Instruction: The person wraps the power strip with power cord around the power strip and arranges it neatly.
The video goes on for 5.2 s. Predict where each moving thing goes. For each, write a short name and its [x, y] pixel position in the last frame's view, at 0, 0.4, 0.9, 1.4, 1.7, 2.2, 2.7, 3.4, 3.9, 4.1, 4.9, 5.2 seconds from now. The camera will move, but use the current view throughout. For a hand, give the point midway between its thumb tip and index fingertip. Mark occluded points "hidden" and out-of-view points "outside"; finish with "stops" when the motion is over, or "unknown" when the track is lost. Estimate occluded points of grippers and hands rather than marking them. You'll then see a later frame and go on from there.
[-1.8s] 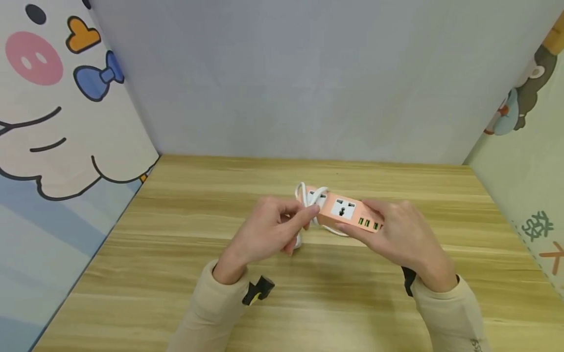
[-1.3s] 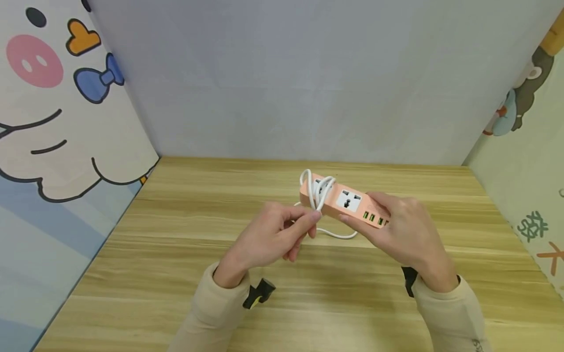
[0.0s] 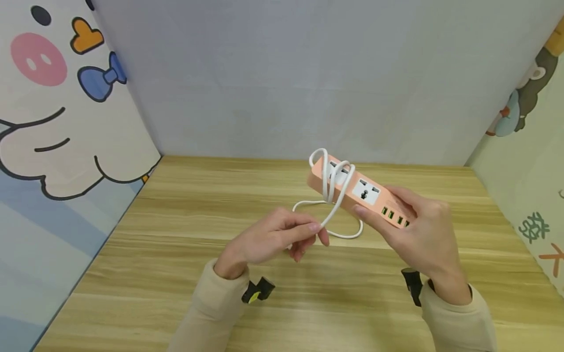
pink power strip with white cord: [362, 193] [364, 194] [368, 195] [365, 199] [366, 200] [376, 203] [362, 218] [351, 227] [348, 232] [346, 238] [344, 248] [343, 251]
left hand: [316, 233] [312, 236] [308, 240] [310, 236] [309, 232] [307, 220] [300, 213] [294, 204] [293, 204] [294, 205] stops
right hand: [360, 202] [362, 204] [365, 204] [363, 207] [363, 208] [374, 211] [359, 222] [348, 233] [345, 238] [343, 242] [341, 252] [339, 255]

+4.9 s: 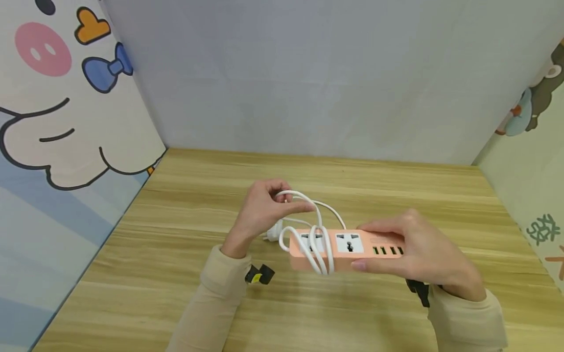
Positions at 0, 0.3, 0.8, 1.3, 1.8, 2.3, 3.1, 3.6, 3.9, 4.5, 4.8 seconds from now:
pink power strip with white cord: [348, 245] [346, 249] [347, 249] [344, 249] [343, 245] [345, 238] [349, 224] [351, 210] [353, 204] [355, 192] [360, 189]
left hand: [296, 205] [299, 205] [297, 207] [299, 207] [303, 211] [308, 211] [312, 212] [312, 214] [315, 215] [317, 215] [320, 213]
right hand: [345, 250] [343, 253] [345, 256] [345, 258] [344, 254] [344, 246] [346, 232] [346, 218] [348, 211] [352, 202] [356, 199]

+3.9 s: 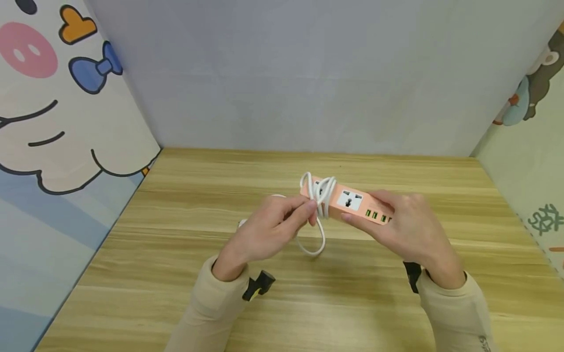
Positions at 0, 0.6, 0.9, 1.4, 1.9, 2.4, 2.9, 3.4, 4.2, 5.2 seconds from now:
pink power strip with white cord: [349, 201] [350, 189] [355, 186] [362, 181] [367, 181] [384, 174] [386, 176] [373, 190] [362, 207] [347, 240]
left hand: [310, 214] [312, 213] [316, 212] [323, 210] [322, 217] [316, 240] [308, 228] [305, 217] [300, 210] [298, 211]
right hand: [344, 208] [348, 199] [352, 196] [357, 190] [362, 188] [378, 184] [381, 185] [372, 196] [360, 214] [347, 240]

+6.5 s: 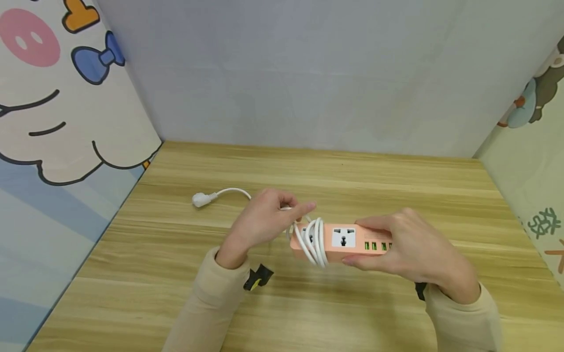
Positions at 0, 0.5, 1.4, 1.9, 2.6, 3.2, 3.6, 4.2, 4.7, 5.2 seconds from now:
pink power strip with white cord: [342, 240] [341, 232] [344, 215] [348, 198] [359, 181] [385, 169] [389, 170] [383, 181] [365, 206] [357, 215]
left hand: [303, 212] [303, 206] [296, 190] [302, 192] [317, 198] [335, 217] [335, 214] [326, 225] [311, 214] [298, 206]
right hand: [341, 247] [344, 244] [345, 226] [346, 208] [355, 193] [380, 179] [383, 178] [381, 187] [365, 209] [355, 221]

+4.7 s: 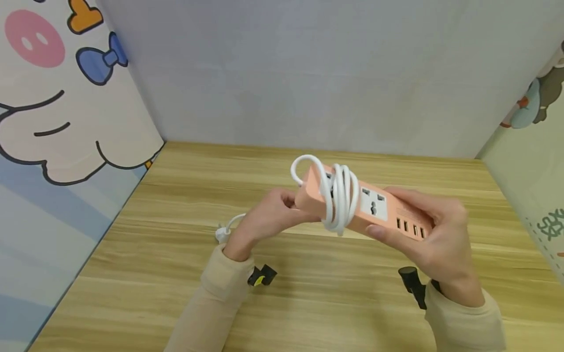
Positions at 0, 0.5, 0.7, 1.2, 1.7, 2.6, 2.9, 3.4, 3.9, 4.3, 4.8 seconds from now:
pink power strip with white cord: [368, 205] [360, 215] [357, 224] [349, 239] [348, 252] [338, 248] [341, 233] [340, 213] [347, 197] [354, 192] [370, 184]
left hand: [313, 214] [299, 205] [297, 204] [302, 204] [301, 215] [305, 214] [305, 211] [306, 209] [313, 210] [319, 213] [317, 223]
right hand: [368, 208] [358, 220] [355, 228] [348, 240] [348, 258] [339, 258] [342, 244] [336, 221] [343, 206] [352, 197] [366, 191]

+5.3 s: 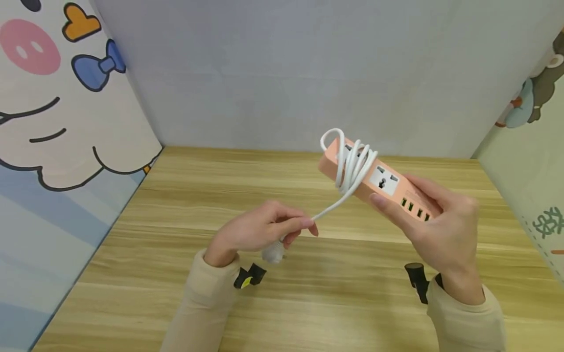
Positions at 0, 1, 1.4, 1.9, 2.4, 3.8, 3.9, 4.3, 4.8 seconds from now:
pink power strip with white cord: [378, 182] [360, 215] [356, 238] [339, 258] [341, 257] [335, 229] [333, 224] [315, 236] [319, 244]
left hand: [307, 227] [295, 219] [296, 221] [300, 229] [301, 226] [317, 230] [314, 228] [301, 230] [303, 231]
right hand: [377, 188] [359, 217] [354, 236] [339, 260] [342, 263] [337, 234] [332, 229] [312, 235] [314, 241]

